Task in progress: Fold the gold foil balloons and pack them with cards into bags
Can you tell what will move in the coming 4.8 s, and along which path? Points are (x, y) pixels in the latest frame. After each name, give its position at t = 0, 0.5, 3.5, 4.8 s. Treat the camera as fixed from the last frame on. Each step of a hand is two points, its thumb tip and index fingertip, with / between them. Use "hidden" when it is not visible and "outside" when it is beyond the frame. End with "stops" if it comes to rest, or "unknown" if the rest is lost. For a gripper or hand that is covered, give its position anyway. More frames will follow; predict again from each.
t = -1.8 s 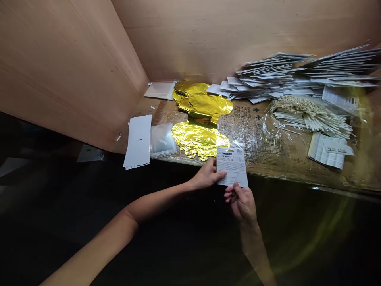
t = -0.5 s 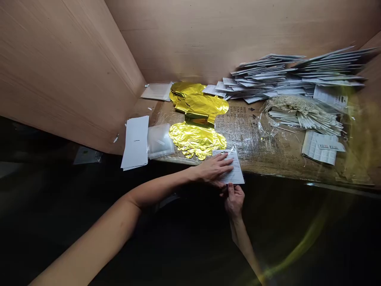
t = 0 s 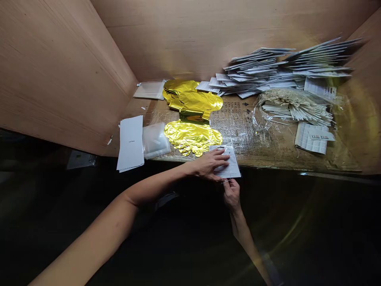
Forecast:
printed card packet in clear bag: (226, 162) (230, 159) (229, 149) hidden
right hand: (222, 177)/(220, 174) (229, 173)/(227, 172) (235, 169)/(231, 164) (202, 114)/(210, 119)

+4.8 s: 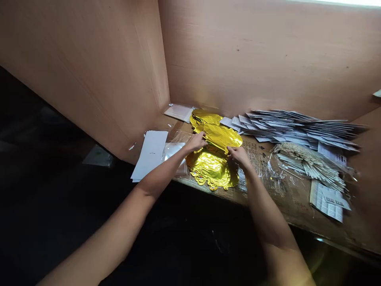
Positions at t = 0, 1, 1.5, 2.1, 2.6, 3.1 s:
gold foil balloon: (219, 140) (242, 142) (227, 181) (231, 182) (235, 187) (237, 182)
left hand: (208, 145)/(208, 139) (243, 131)/(243, 134) (220, 200)/(221, 199) (223, 199)/(223, 201) (231, 200)/(235, 191) (231, 177)/(229, 178)
right hand: (225, 146)/(231, 153) (262, 132)/(262, 134) (234, 205)/(227, 203) (236, 207)/(232, 205) (243, 191)/(243, 193) (245, 186)/(247, 190)

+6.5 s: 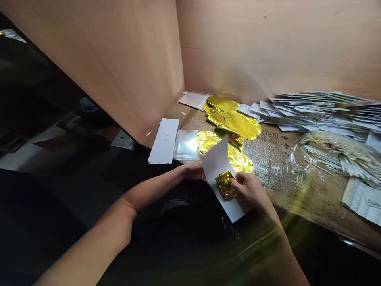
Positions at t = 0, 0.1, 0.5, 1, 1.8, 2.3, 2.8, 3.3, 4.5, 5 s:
white printed folding card: (221, 175) (243, 193) (236, 193) (232, 169) (227, 173) (229, 175) (228, 178) (224, 176) (219, 173) (220, 178)
small bunch of white straws: hidden hidden hidden hidden hidden hidden hidden (322, 148) (279, 157) (279, 157)
left hand: (220, 165)/(219, 172) (229, 182)/(223, 182) (240, 177)/(230, 177) (240, 162)/(235, 156) (233, 164)/(228, 160) (236, 167)/(232, 164) (235, 168)/(232, 165) (230, 167)/(228, 164) (222, 162)/(221, 160) (191, 132)/(180, 127)
right hand: (229, 178)/(238, 186) (230, 182)/(238, 188) (244, 182)/(241, 181) (316, 154)/(307, 159) (315, 180)/(313, 176) (336, 165)/(337, 154) (333, 161)/(328, 159) (322, 146)/(321, 147) (235, 160)/(236, 163) (224, 179)/(220, 178)

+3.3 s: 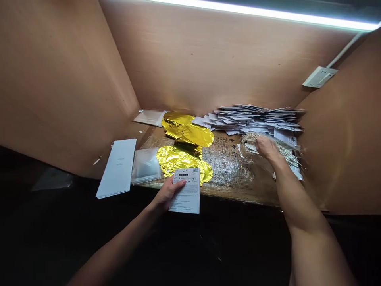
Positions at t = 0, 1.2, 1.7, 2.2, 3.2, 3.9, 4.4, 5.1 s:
white printed folding card: (185, 191) (180, 189) (182, 194) (184, 200) (186, 204) (195, 195) (203, 192) (204, 187)
clear plastic bag: (146, 165) (146, 165) (146, 165) (132, 147) (186, 195) (196, 194) (203, 192) (204, 187)
small bunch of white straws: (253, 145) (230, 159) stops
left hand: (188, 181)/(188, 177) (180, 178)/(182, 174) (148, 153)/(135, 149) (118, 151)/(123, 152) (183, 188)/(182, 178) (192, 187)/(196, 184) (193, 194)/(191, 180) (201, 202)/(203, 194)
right hand: (253, 144)/(253, 144) (191, 173)/(194, 174) (185, 193)/(184, 194) (188, 200)/(185, 197) (190, 199)/(188, 199) (198, 207)/(197, 214) (201, 210)/(200, 210) (204, 203)/(203, 196)

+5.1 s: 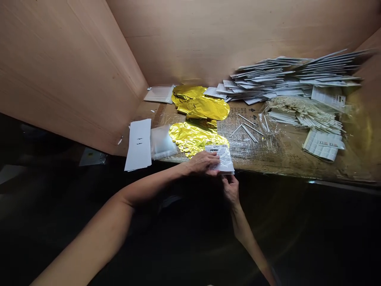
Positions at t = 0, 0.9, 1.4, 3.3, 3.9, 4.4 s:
white printed folding card: (220, 160) (223, 160) (219, 142) (260, 60) hidden hidden
clear plastic bag: (220, 160) (223, 160) (220, 142) (259, 60) hidden hidden
gold foil balloon: (203, 107) (203, 107) (203, 107) (203, 107) (202, 109) (214, 110)
left hand: (218, 173)/(219, 165) (221, 177)/(224, 167) (218, 152)/(218, 154) (205, 160)/(207, 159) (197, 112)/(192, 111) (208, 100)/(209, 93)
right hand: (221, 174)/(220, 168) (227, 171)/(225, 181) (223, 161)/(218, 159) (250, 64)/(254, 71) (206, 109)/(212, 115) (224, 90)/(226, 95)

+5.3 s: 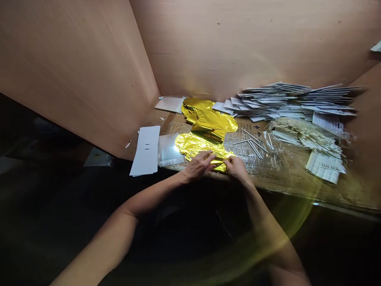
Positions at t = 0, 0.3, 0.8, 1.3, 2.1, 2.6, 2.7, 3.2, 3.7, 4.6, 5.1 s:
gold foil balloon: (217, 160) (218, 170) (216, 162) (212, 194) (204, 190) (205, 183) (205, 181) (200, 181) (188, 171) hidden hidden
white printed folding card: (146, 150) (146, 150) (146, 150) (146, 150) (146, 150) (146, 150) (146, 150) (147, 150) (156, 136) (217, 188) (212, 164)
left hand: (215, 168)/(217, 158) (210, 180)/(218, 175) (207, 164)/(205, 164) (207, 180)/(209, 179) (199, 184)/(202, 186) (171, 179)/(168, 172) (152, 156)/(141, 151) (147, 160)/(136, 158) (149, 157)/(146, 163) (214, 176)/(208, 172) (213, 157)/(211, 154)
right hand: (225, 161)/(226, 165) (225, 176)/(225, 172) (219, 162)/(228, 167) (213, 180)/(214, 181) (210, 182)/(209, 185) unknown

